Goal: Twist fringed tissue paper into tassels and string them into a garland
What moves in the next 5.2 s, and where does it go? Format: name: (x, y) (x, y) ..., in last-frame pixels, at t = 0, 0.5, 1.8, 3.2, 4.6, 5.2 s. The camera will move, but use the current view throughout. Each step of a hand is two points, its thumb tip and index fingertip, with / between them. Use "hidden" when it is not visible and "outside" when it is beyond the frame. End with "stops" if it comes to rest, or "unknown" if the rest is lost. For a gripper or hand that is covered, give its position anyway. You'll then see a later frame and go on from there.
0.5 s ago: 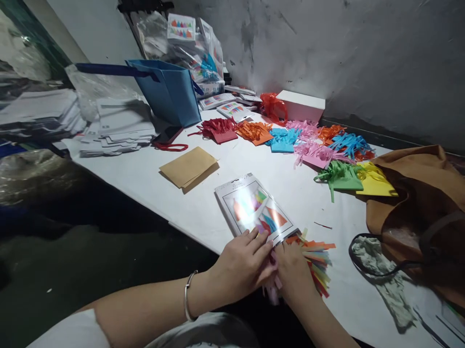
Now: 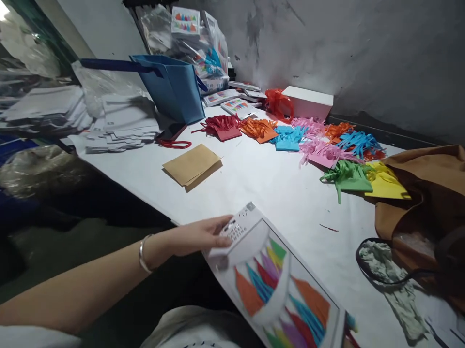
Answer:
printed tassel garland box: (280, 288) (272, 259) (270, 264) (261, 287) (253, 279) (261, 289)
left hand: (233, 242)/(242, 225) (232, 249)/(239, 238) (256, 277)/(254, 238) (232, 259)/(233, 238) (227, 263)/(226, 238) (231, 265)/(232, 244)

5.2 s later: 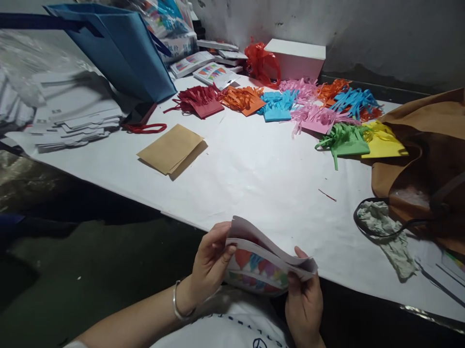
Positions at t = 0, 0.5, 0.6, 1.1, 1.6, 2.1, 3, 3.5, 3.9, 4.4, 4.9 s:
printed tassel garland box: (263, 263) (266, 257) (265, 257) (269, 265) (268, 265) (268, 266) (269, 269) (267, 268) (268, 277) (266, 273) (288, 276)
left hand: (229, 247)/(225, 227) (236, 239)/(241, 226) (236, 239)/(241, 229) (251, 240)/(260, 229) (258, 258)/(271, 263) (263, 252)/(275, 245) (263, 257)/(275, 250) (256, 256)/(268, 251) (265, 268)/(279, 258) (279, 282)/(273, 228) (290, 277)/(285, 269)
right hand: (287, 272)/(298, 250) (294, 278)/(302, 262) (298, 275)/(302, 261) (300, 262)/(308, 241) (300, 266)/(293, 270) (301, 264)/(292, 251) (288, 271)/(284, 244) (294, 267)/(282, 242) (288, 272)/(273, 247) (294, 277)/(265, 252) (314, 278)/(288, 252)

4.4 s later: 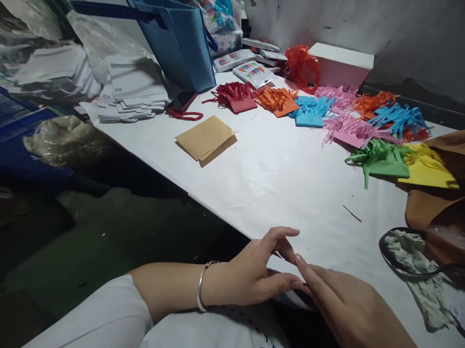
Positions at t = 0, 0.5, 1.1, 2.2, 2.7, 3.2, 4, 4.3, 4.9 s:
printed tassel garland box: (287, 276) (303, 285) (279, 267) (225, 233) hidden hidden (237, 248) (250, 261) (252, 256)
brown sticker sheet: (206, 138) (206, 138) (206, 138) (206, 138) (191, 149) (191, 146) (268, 203) (289, 219) (289, 216)
left hand: (299, 288)/(300, 233) (310, 287)/(307, 277) (328, 286)/(335, 294) (210, 223)/(211, 222) (203, 212)/(209, 220) (218, 217)/(220, 228) (258, 193)/(271, 185) (288, 211)/(291, 217) (293, 209)/(293, 216)
right hand: (314, 288)/(290, 255) (333, 294)/(311, 261) (332, 298)/(314, 265) (253, 162)/(252, 161) (210, 136)/(215, 136) (217, 128)/(221, 124) (287, 204)/(274, 194) (311, 217)/(305, 216) (318, 223)/(312, 223)

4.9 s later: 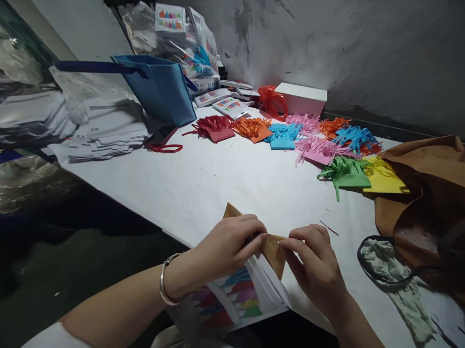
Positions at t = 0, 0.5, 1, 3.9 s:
printed tassel garland box: (232, 295) (235, 282) (241, 294) (248, 96)
brown sticker sheet: (263, 244) (244, 219) (244, 219) hidden
left hand: (266, 236)/(267, 243) (262, 216)/(264, 222) (263, 234)/(266, 238) (274, 185)/(288, 180)
right hand: (290, 247)/(283, 248) (293, 279)/(295, 282) (272, 266)/(274, 272) outside

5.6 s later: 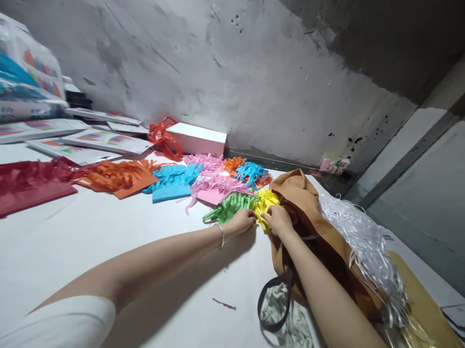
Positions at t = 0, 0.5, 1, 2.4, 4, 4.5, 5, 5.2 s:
yellow fringed tissue sheet: hidden hidden hidden (272, 217) (277, 211) (360, 260) outside outside
stack of yellow fringed tissue: (266, 205) (266, 205) (266, 205) (266, 205) (272, 207) (269, 205) (272, 219) (272, 219)
left hand: (260, 220)/(259, 218) (259, 218)/(258, 217) (258, 218)/(258, 218) (259, 219)/(258, 223) (277, 224)/(276, 219) (265, 195)/(263, 191) (294, 273)/(285, 275) (221, 283)/outside

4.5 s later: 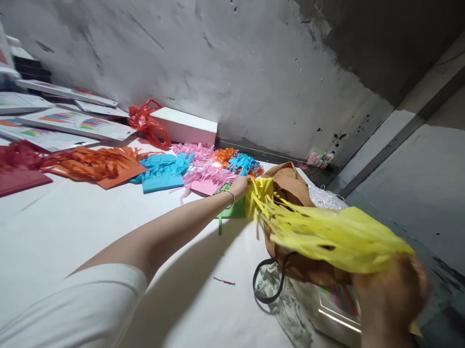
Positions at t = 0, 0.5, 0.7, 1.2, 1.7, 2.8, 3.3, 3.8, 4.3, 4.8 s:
yellow fringed tissue sheet: (338, 237) (296, 328) outside outside outside outside outside outside outside outside
stack of yellow fringed tissue: (261, 195) (264, 208) stops
left hand: (258, 186)/(256, 182) (287, 249)/(279, 252) (237, 254)/(238, 326) unknown
right hand: (387, 250)/(375, 235) (327, 336)/(317, 347) outside (273, 332)/(247, 326) outside outside outside outside outside outside

